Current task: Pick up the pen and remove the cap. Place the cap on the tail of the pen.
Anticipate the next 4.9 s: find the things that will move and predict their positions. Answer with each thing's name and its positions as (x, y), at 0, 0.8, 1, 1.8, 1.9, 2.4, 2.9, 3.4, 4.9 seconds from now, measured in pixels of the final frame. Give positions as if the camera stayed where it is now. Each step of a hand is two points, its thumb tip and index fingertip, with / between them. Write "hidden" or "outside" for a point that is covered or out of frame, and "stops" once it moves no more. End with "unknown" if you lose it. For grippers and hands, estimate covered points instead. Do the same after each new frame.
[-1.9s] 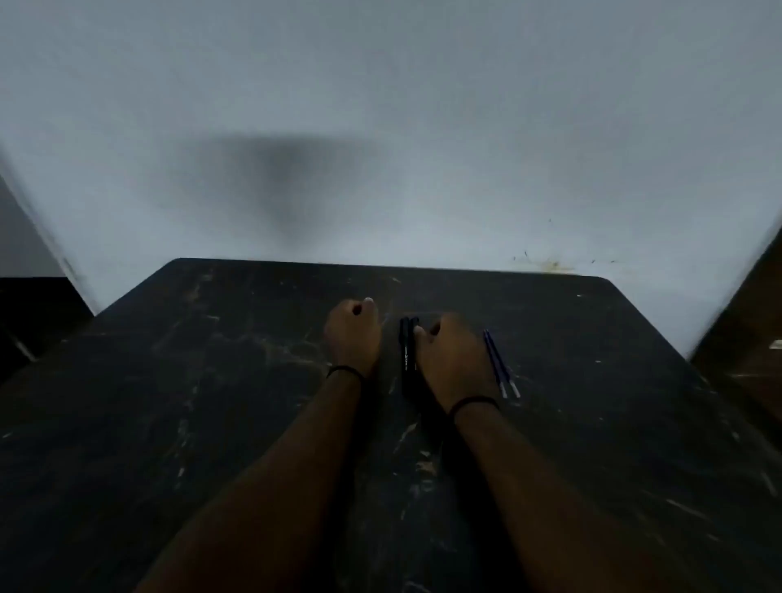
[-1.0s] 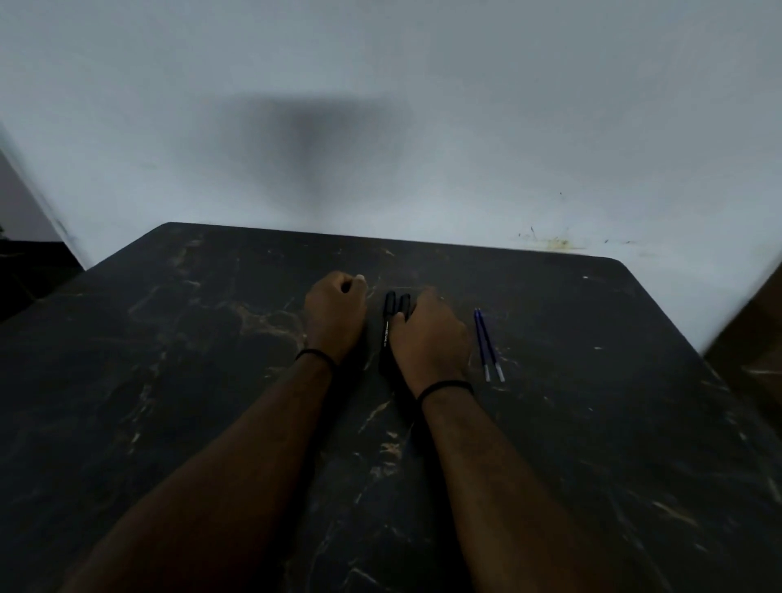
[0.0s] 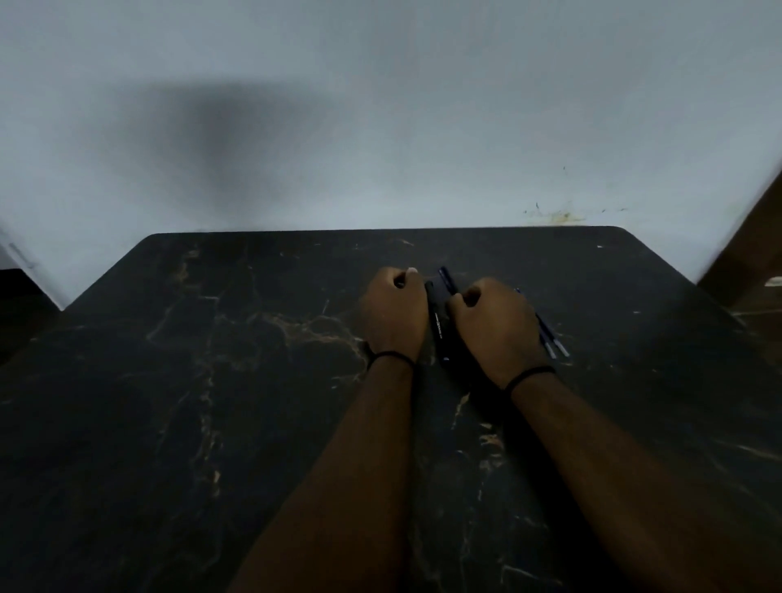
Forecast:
black pen barrel: (457, 295) (456, 297) (455, 298) (473, 315) (472, 316) (481, 305) (464, 313) (457, 319) (455, 299)
black pen cap: (446, 276) (440, 284) (439, 285) (387, 298) (388, 309) (390, 320) hidden hidden hidden
black pen grip section with blue tip: hidden hidden hidden (452, 301) (450, 301) (461, 286) (446, 272) (441, 279) (434, 270)
left hand: (408, 268)/(414, 286) (430, 271)/(439, 269) (424, 273)/(437, 273) (377, 265)/(383, 278) (379, 273)/(380, 297) (370, 263)/(372, 279) (434, 267)/(457, 263) (432, 268)/(451, 272) (432, 278)/(444, 272)
right hand: (454, 294)/(465, 313) (456, 293)/(454, 308) (453, 294)/(455, 307) (460, 305)/(472, 331) (459, 305)/(471, 331) (476, 293)/(471, 314) (462, 293)/(438, 311) (452, 296)/(445, 320) (451, 306)/(457, 300)

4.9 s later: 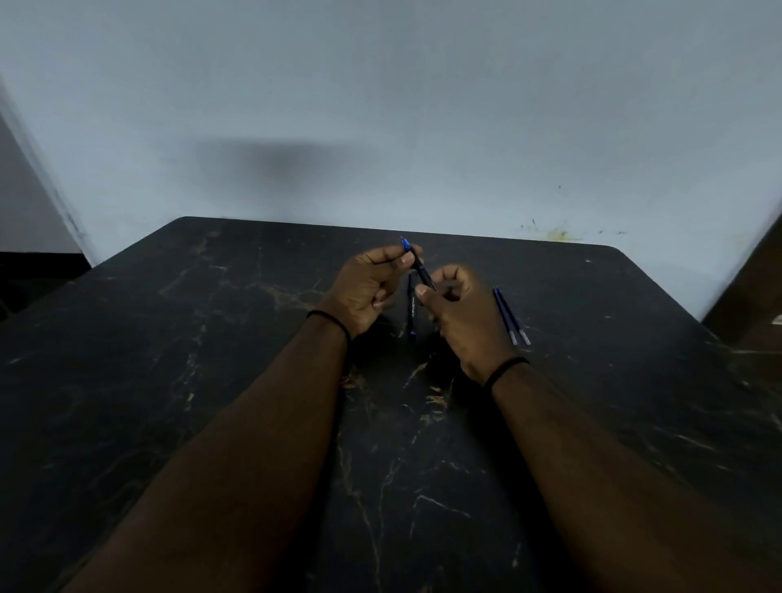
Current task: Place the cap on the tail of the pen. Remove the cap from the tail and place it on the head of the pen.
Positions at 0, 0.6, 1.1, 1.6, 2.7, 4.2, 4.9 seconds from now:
black pen barrel: (426, 279) (427, 280) (427, 281) (426, 281) (434, 287) (457, 275) (388, 242)
black pen grip section with blue tip: (409, 251) (411, 253) (411, 253) (411, 254) (402, 247) hidden (404, 306)
blue ink refill: hidden hidden hidden hidden (417, 270) (489, 238) (516, 256)
left hand: (408, 260)/(419, 254) (409, 262)/(418, 257) (409, 264)/(419, 259) (409, 264)/(419, 260) (399, 252)/(407, 252) (450, 287)/(450, 282) (392, 253)/(381, 268)
right hand: (420, 284)/(428, 280) (419, 283)/(428, 284) (419, 285)/(427, 288) (420, 285)/(423, 290) (428, 281)/(426, 293) (474, 244)/(478, 249) (510, 257)/(509, 251)

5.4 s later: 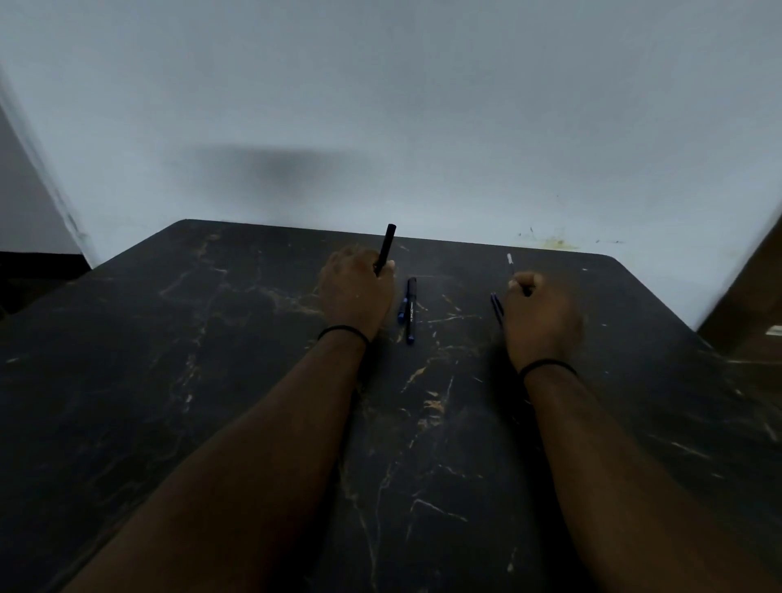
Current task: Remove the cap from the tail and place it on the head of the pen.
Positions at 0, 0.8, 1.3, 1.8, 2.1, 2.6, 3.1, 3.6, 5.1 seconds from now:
black pen barrel: (385, 248) (382, 248) (381, 248) (382, 250) (382, 249) (383, 250) (388, 251) (391, 251) (418, 269)
blue ink refill: (513, 275) (506, 310) (492, 307) (486, 307) (495, 307) (494, 298) (494, 298) hidden hidden
blue ink refill: (497, 312) (497, 312) (497, 312) (497, 312) (497, 312) (497, 312) (474, 306) (480, 294) (479, 247)
blue ink refill: (501, 309) (501, 309) (485, 321) (480, 317) (480, 317) (480, 317) (480, 317) hidden hidden
left hand: (390, 258)/(381, 275) (388, 259)/(378, 272) (389, 258)/(379, 273) (390, 260)/(380, 277) (390, 259)/(380, 274) (392, 260)/(382, 275) (395, 261)/(385, 277) (397, 263)/(386, 281) (415, 272)/(419, 256)
right hand: (518, 280)/(511, 280) (513, 320)/(518, 325) (497, 319)/(499, 329) (493, 320)/(497, 331) (498, 319)/(506, 329) (493, 299)/(500, 323) (480, 308)/(491, 315) (480, 299)/(489, 317) (474, 251)/(479, 253)

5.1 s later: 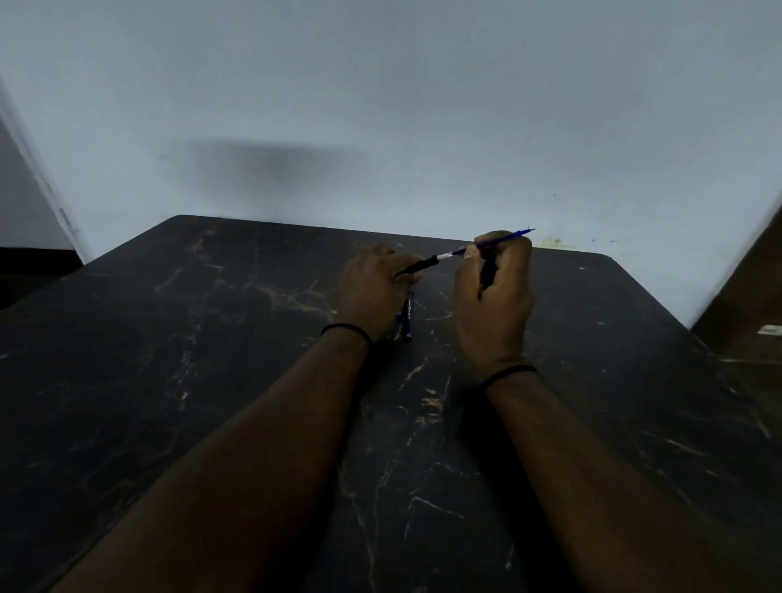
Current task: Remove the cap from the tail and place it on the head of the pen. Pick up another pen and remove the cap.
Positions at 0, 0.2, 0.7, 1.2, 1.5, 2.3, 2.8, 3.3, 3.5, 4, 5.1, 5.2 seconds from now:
black pen barrel: (417, 267) (426, 267) (461, 271) (454, 284) (455, 284) (440, 288) (431, 295) stops
black pen grip section with blue tip: (401, 309) (401, 309) (401, 309) (400, 309) (393, 306) (376, 247) (380, 250) (400, 257) (406, 261) stops
blue ink refill: (485, 243) (478, 245) (496, 231) (464, 234) (463, 235) (416, 259) (403, 272) hidden hidden hidden hidden hidden
left hand: (413, 269)/(417, 254) (425, 272)/(428, 257) (409, 251)/(402, 250) (404, 293)/(383, 301) (393, 288)/(382, 298) (373, 246)/(383, 247) (376, 245)/(382, 254) (398, 252)/(400, 258) (403, 256)/(402, 263) (404, 260)/(406, 265) stops
right hand: (473, 249)/(478, 251) (461, 254)/(466, 253) (469, 252)/(465, 258) (452, 260)/(452, 266) (453, 260)/(453, 268) (425, 275)/(422, 287) (417, 287)/(416, 292) (422, 282)/(424, 293) (420, 282)/(428, 273) (425, 285)/(429, 292) (420, 291)/(433, 280) (424, 293)/(432, 290)

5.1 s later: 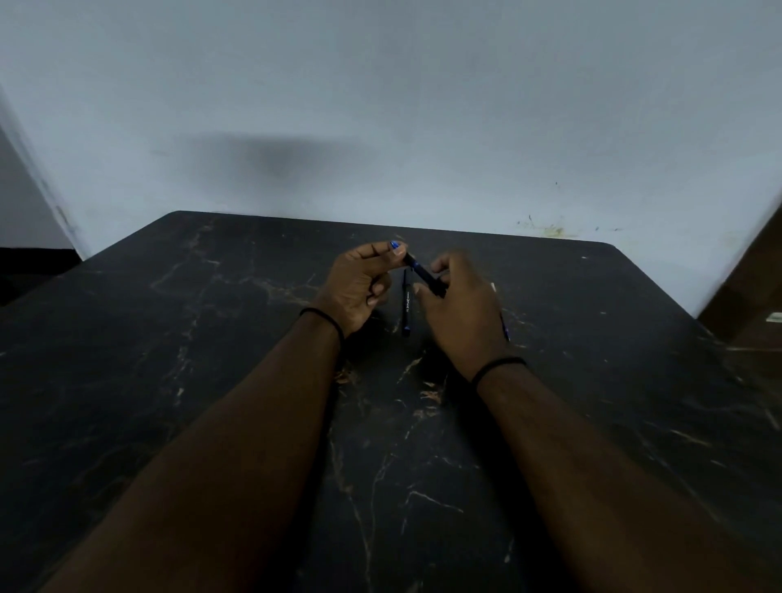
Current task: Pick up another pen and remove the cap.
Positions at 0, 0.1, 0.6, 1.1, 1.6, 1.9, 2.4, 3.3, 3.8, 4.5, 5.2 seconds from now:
black pen grip section with blue tip: (404, 254) (405, 255) (405, 256) (401, 256) (401, 255) (400, 254) (401, 256) (401, 257) (397, 255) (390, 253) (391, 246)
right hand: (417, 283)/(431, 271) (422, 285)/(430, 281) (421, 280)/(429, 276) (412, 283)/(425, 272) (416, 286)/(427, 277) (419, 278)/(419, 277) (413, 285)/(427, 278) (419, 287)/(426, 289) (421, 285)/(423, 294) (414, 280)/(412, 290) (418, 277)/(413, 287)

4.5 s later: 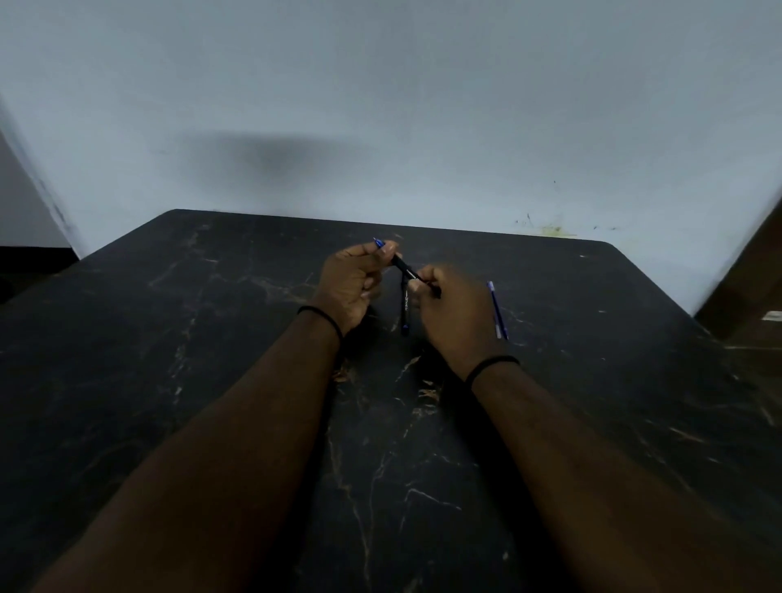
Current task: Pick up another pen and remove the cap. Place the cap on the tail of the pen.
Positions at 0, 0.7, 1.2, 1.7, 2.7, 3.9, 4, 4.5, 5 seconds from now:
black pen barrel: (418, 279) (417, 273) (427, 272) (426, 274) (412, 283) (414, 281) (415, 281) (415, 279) (449, 271)
black pen cap: hidden hidden hidden (357, 242) (353, 249) (381, 254) (381, 254) (386, 256) (434, 246)
black pen grip section with blue tip: (389, 252) (390, 244) (403, 244) (399, 245) (379, 258) hidden hidden hidden hidden
left hand: (391, 251)/(395, 253) (387, 244)/(395, 240) (367, 263)/(350, 284) (358, 243)/(359, 243) (350, 231)/(354, 241) (366, 234)/(383, 242) (367, 234)/(384, 243) (371, 235)/(386, 246) (410, 257)/(392, 290)
right hand: (412, 279)/(410, 289) (417, 276)/(411, 286) (425, 273)/(423, 283) (424, 275)/(421, 284) (410, 283)/(410, 290) (410, 280)/(412, 290) (411, 281)/(411, 291) (414, 281)/(413, 293) (447, 268)/(449, 287)

